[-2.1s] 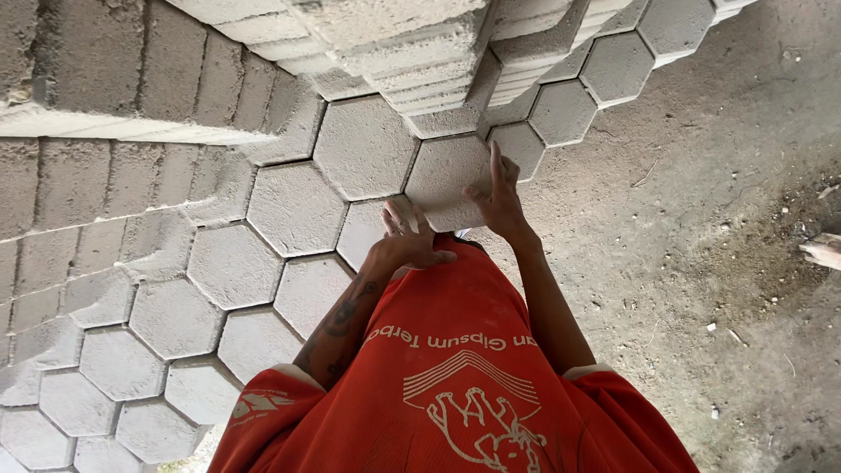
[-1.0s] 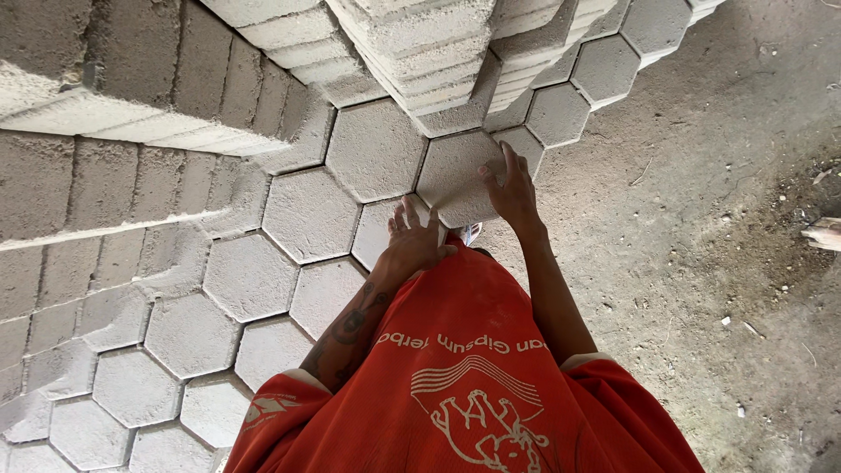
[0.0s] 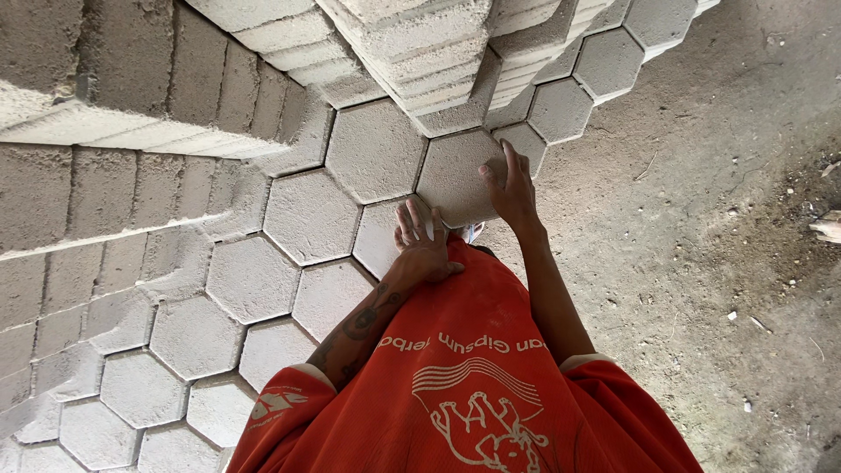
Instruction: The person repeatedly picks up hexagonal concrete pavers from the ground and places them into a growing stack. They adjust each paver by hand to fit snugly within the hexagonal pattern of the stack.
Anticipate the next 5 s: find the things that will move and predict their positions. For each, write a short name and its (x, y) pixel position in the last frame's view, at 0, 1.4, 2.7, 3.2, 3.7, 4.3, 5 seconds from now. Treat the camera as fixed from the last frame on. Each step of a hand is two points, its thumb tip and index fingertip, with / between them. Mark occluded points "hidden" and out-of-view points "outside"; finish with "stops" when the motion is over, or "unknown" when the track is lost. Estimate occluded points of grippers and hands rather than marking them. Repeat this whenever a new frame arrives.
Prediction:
gray hexagonal concrete paver: (461, 176) (461, 176) (463, 174) (471, 180) (483, 184) stops
left hand: (466, 270)/(434, 210) (468, 270)/(435, 209) (461, 201)/(437, 167) (467, 228)/(454, 183) (472, 219)/(461, 167) (463, 192)/(445, 150) (459, 173)/(441, 159)
right hand: (483, 169)/(501, 140) (484, 165)/(502, 140) (480, 159)/(497, 136) (487, 166)/(506, 150) (511, 181)/(526, 168) (515, 167)/(517, 168) (508, 175)/(529, 166)

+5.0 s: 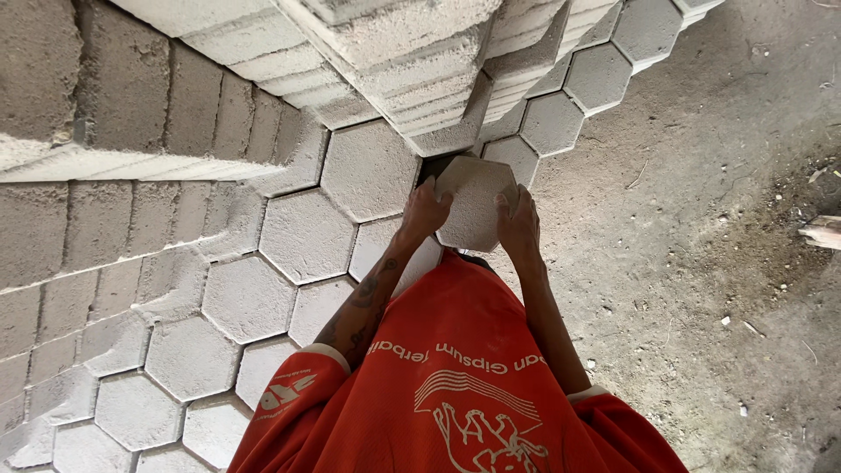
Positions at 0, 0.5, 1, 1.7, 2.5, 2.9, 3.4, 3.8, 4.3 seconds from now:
gray hexagonal concrete paver: (474, 204) (476, 205) (473, 202) (474, 202) (453, 199) (347, 231) (325, 245) (331, 241) (337, 241)
left hand: (452, 194)/(434, 179) (457, 195)/(439, 180) (456, 195)/(435, 178) (458, 191)/(435, 176) (432, 196)/(404, 176) (319, 229)/(304, 223) (296, 248)/(285, 244) (309, 241)/(284, 239) (333, 231)/(278, 238)
right hand: (500, 197)/(520, 187) (495, 191)/(512, 186) (492, 200)/(516, 185) (491, 189)/(511, 189) (464, 179)/(494, 166) (351, 218)/(375, 190) (327, 233)/(348, 203) (336, 231)/(362, 202) (342, 234)/(369, 197)

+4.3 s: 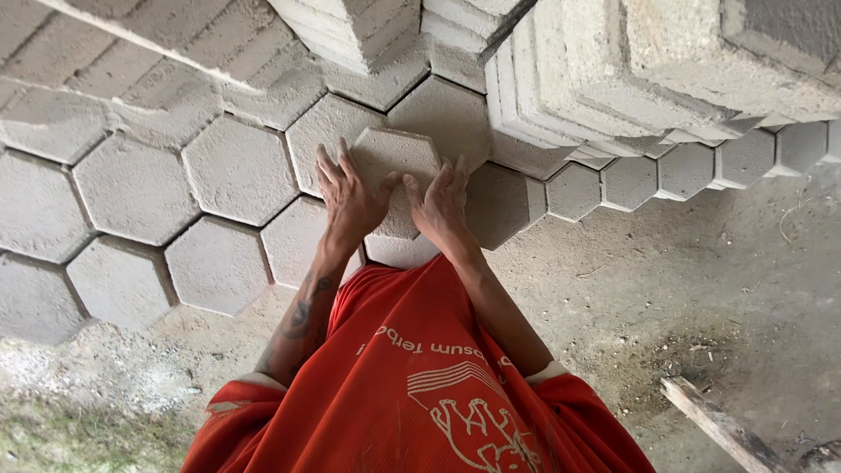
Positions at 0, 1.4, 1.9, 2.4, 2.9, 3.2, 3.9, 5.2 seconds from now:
gray hexagonal concrete paver: (394, 181) (399, 183) (400, 180) (397, 180) (394, 181) (393, 182) (431, 129) (442, 99)
left hand: (402, 171)/(338, 140) (383, 191)/(345, 139) (387, 185)/(341, 130) (386, 184)/(338, 131) (353, 192)/(322, 162) (352, 189)/(327, 163) (401, 122)/(383, 95) (405, 115)/(402, 119)
right hand: (405, 178)/(445, 162) (401, 178)/(443, 169) (404, 171)/(443, 156) (402, 169)/(441, 156) (407, 166)/(438, 155) (399, 155)/(429, 154) (457, 130)/(489, 121) (460, 114)/(497, 117)

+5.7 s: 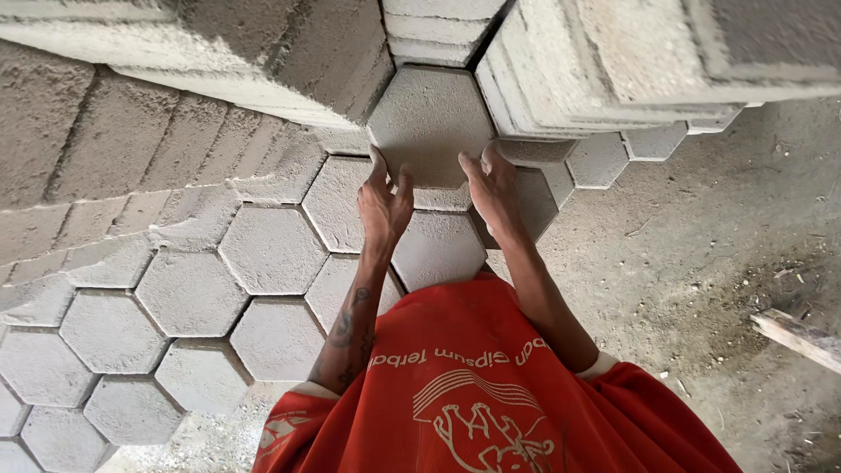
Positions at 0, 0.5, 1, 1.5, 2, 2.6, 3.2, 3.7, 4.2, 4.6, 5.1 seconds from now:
gray hexagonal concrete paver: (431, 126) (433, 145) stops
gray hexagonal concrete paver: (528, 205) (528, 205) (528, 205) (528, 205) (528, 205) (512, 213) (529, 239) (534, 235) (533, 234) (529, 230) (535, 239)
left hand: (410, 170)/(374, 149) (420, 232)/(416, 211) (473, 273)/(473, 252) (456, 322)/(458, 300) (438, 330)/(440, 311) (520, 292)/(518, 283) (513, 286)/(499, 273) (543, 266)/(535, 270) (525, 259)/(498, 254) (515, 255)/(489, 251) (523, 260)/(498, 258)
right hand: (466, 153)/(483, 151) (501, 211)/(499, 194) (531, 265)/(526, 245) (499, 326)/(496, 307) (488, 329)/(489, 309) (546, 206)/(555, 198) (544, 254)/(566, 241) (555, 228)/(568, 214) (552, 215)/(557, 191) (550, 212)/(554, 190) (554, 222)/(560, 202)

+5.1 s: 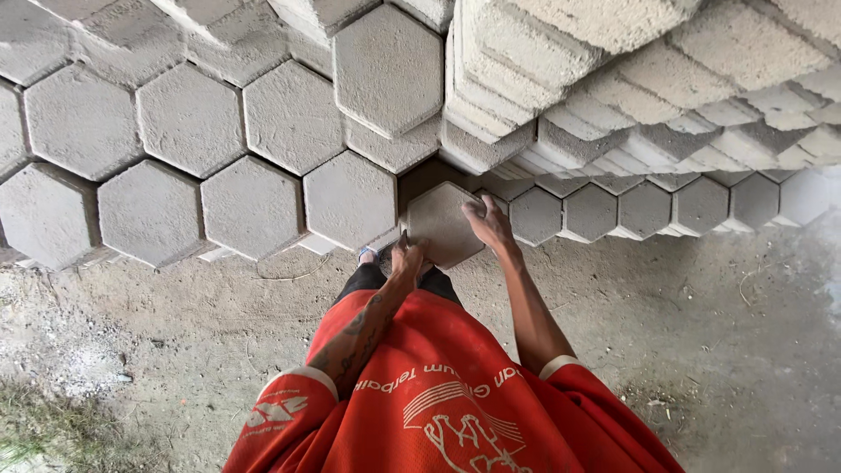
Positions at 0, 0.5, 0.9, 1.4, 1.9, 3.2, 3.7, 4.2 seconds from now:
gray hexagonal concrete paver: (445, 225) (476, 262) (427, 239) (361, 126) (368, 111) (387, 34) (388, 46) (391, 50)
left hand: (427, 238)/(408, 234) (442, 257)/(435, 240) (390, 236)/(383, 205) (311, 102)/(310, 90) (321, 86)/(308, 69) (355, 94)/(313, 9) (363, 139)/(321, 55) (359, 125)/(332, 76)
right hand: (465, 208)/(480, 200) (500, 268)/(526, 261) (460, 252)/(493, 239) (382, 145)/(435, 139) (388, 122)/(438, 124) (361, 89)/(436, 85) (368, 116)/(435, 100) (373, 144)/(403, 121)

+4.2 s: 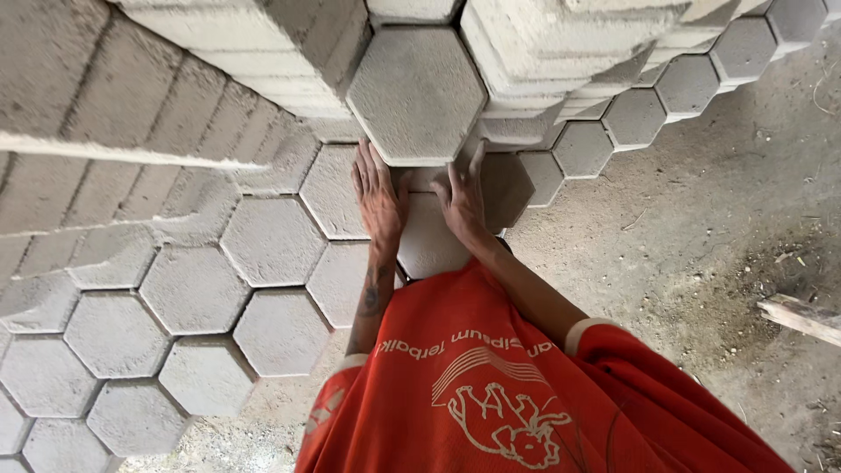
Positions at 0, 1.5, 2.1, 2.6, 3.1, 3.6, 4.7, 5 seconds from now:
gray hexagonal concrete paver: (501, 189) (501, 189) (501, 189) (501, 189) (493, 191) (503, 208) (509, 216) (512, 217)
left hand: (414, 175)/(373, 147) (465, 241)/(447, 214) (519, 250)/(484, 221) (550, 284)/(512, 269) (511, 266)/(491, 262) (502, 233)/(474, 228) (502, 231)/(479, 237) (501, 233)/(480, 235)
right hand: (433, 183)/(450, 150) (529, 274)/(529, 261) (568, 221)/(565, 208) (545, 195)/(553, 176) (510, 179)/(525, 172) (525, 239)/(533, 243) (521, 198)/(527, 180) (524, 200)/(532, 184)

